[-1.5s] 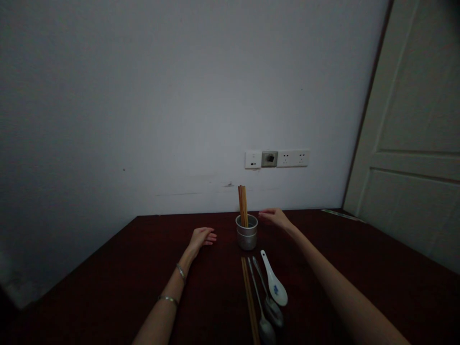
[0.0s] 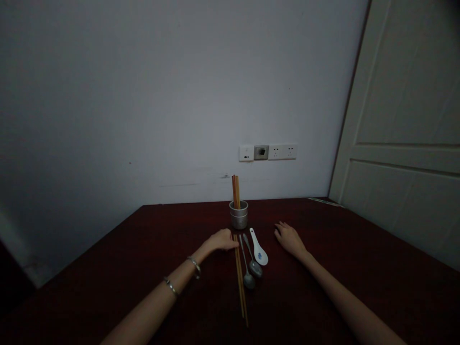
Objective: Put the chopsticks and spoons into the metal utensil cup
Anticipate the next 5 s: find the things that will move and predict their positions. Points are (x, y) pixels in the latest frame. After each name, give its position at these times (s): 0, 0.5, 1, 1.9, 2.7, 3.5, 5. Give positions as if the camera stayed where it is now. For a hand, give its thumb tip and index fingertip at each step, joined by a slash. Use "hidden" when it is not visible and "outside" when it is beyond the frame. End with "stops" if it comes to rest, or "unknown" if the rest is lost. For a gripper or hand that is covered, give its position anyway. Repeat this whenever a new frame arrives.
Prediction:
bunch of wooden chopsticks: (240, 276) (239, 276) (239, 277) (234, 260) (236, 229) (240, 225) (244, 232)
left hand: (237, 245)/(230, 250) (240, 243)/(234, 246) (241, 243)/(236, 243) (235, 225)/(231, 226) (233, 191)/(230, 193) (240, 184)/(239, 185) (246, 188)/(247, 191)
right hand: (276, 231)/(275, 225) (276, 231)/(275, 225) (277, 231)/(275, 225) (281, 222)/(278, 220) (231, 211)/(233, 215) (234, 212)/(233, 218) (237, 209)/(234, 216)

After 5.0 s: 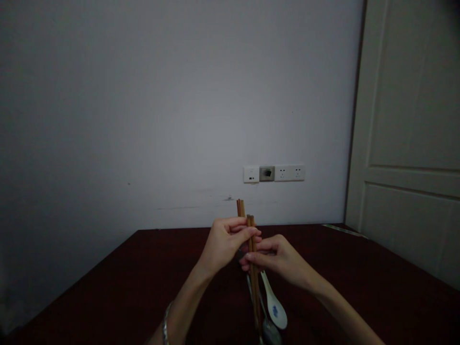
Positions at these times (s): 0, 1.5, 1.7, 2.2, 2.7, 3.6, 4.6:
bunch of wooden chopsticks: (254, 274) (255, 273) (256, 274) (256, 275) (255, 276) (260, 282) (261, 284)
left hand: (258, 229)/(259, 230) (258, 228)/(261, 230) (259, 228)/(261, 230) (259, 228)/(261, 231) (259, 228)/(261, 231) (266, 239)/(272, 242) (267, 239)/(272, 236)
right hand: (248, 258)/(244, 264) (250, 260)/(246, 267) (250, 260)/(246, 267) (250, 260)/(245, 266) (249, 265)/(244, 268) (265, 246)/(254, 224) (265, 246)/(257, 228)

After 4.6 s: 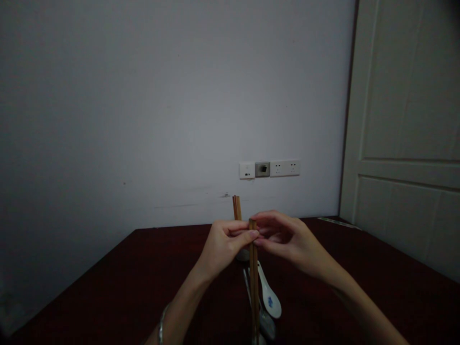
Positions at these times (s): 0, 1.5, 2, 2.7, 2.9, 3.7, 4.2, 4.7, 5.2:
bunch of wooden chopsticks: (254, 278) (250, 272) (249, 271) (248, 269) (246, 267) (245, 267) (249, 197) (245, 210) (245, 217)
left hand: (260, 234)/(266, 230) (254, 228)/(256, 227) (255, 228)/(256, 225) (254, 228)/(255, 226) (250, 224)/(251, 225) (244, 220)/(244, 216) (206, 222)/(207, 226) (196, 234)/(198, 237) (196, 233)/(198, 237)
right hand: (258, 240)/(251, 223) (244, 266)/(237, 264) (244, 266)/(238, 267) (243, 264)/(235, 260) (243, 254)/(238, 254) (241, 249)/(238, 252) (248, 187)/(246, 189) (241, 199)/(242, 202) (243, 211)/(243, 212)

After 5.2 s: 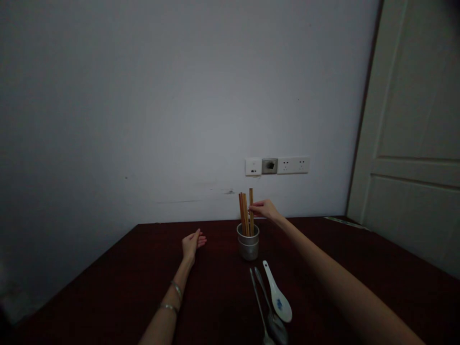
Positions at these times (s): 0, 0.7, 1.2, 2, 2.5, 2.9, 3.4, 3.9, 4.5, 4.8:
left hand: (200, 230)/(202, 234) (201, 230)/(203, 234) (201, 230)/(202, 234) (202, 230)/(204, 234) (203, 232)/(204, 235) (204, 232)/(204, 236) (209, 252)/(209, 252) (236, 284)/(235, 287) (256, 293)/(252, 297) (258, 295)/(254, 297)
right hand: (249, 208)/(249, 210) (246, 212)/(247, 214) (248, 216)/(248, 215) (268, 226)/(267, 226) (291, 261)/(287, 252) (291, 261)/(287, 253) stops

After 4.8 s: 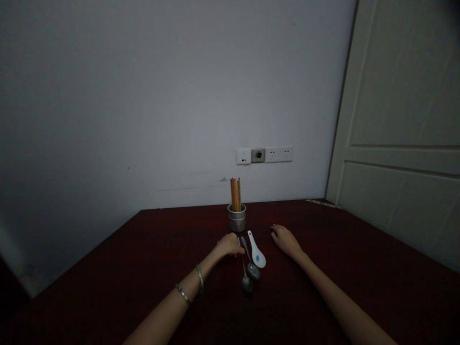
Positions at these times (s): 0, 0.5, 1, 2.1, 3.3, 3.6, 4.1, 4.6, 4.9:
slender metal spoon with small bowl: (244, 266) (243, 266) (243, 265) (241, 218) (244, 199) (228, 197) (225, 196) (229, 200) (227, 191)
left hand: (242, 254)/(238, 255) (244, 254)/(241, 253) (241, 254)/(239, 255) (242, 210)/(241, 214) (241, 203)/(246, 204) (229, 199)/(231, 198) (225, 191)/(226, 192) (229, 194)/(230, 194) (229, 182)/(229, 184)
right hand: (273, 233)/(270, 228) (273, 233)/(270, 228) (273, 232)/(270, 227) (244, 189)/(243, 188) (251, 185)/(252, 187) (242, 195)/(243, 195) (232, 222)/(236, 219) (231, 224)/(233, 221) (258, 210)/(258, 212)

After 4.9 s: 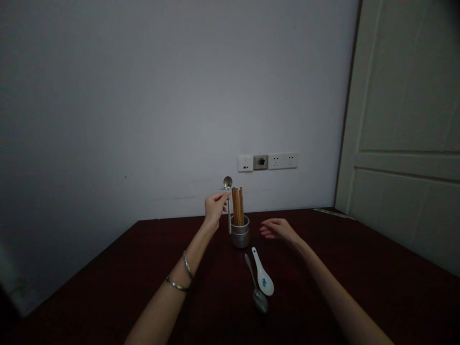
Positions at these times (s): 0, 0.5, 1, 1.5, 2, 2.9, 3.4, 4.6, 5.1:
slender metal spoon with small bowl: (229, 204) (232, 199) (233, 209) (233, 213) (232, 215) (230, 217) stops
left hand: (230, 194)/(231, 196) (231, 190)/(231, 191) (232, 202)/(233, 203) (232, 207)/(232, 209) (232, 212)/(232, 213) (231, 216)/(231, 216) (233, 216)/(233, 217) (247, 268)/(252, 267) (250, 280)/(259, 278)
right hand: (263, 224)/(263, 226) (288, 229)/(288, 230) (291, 229)/(289, 229) (290, 229)/(289, 229) (290, 229)/(289, 229) (289, 229)/(289, 229) (289, 230)/(288, 229) (284, 234)/(283, 234) (284, 234)/(283, 234)

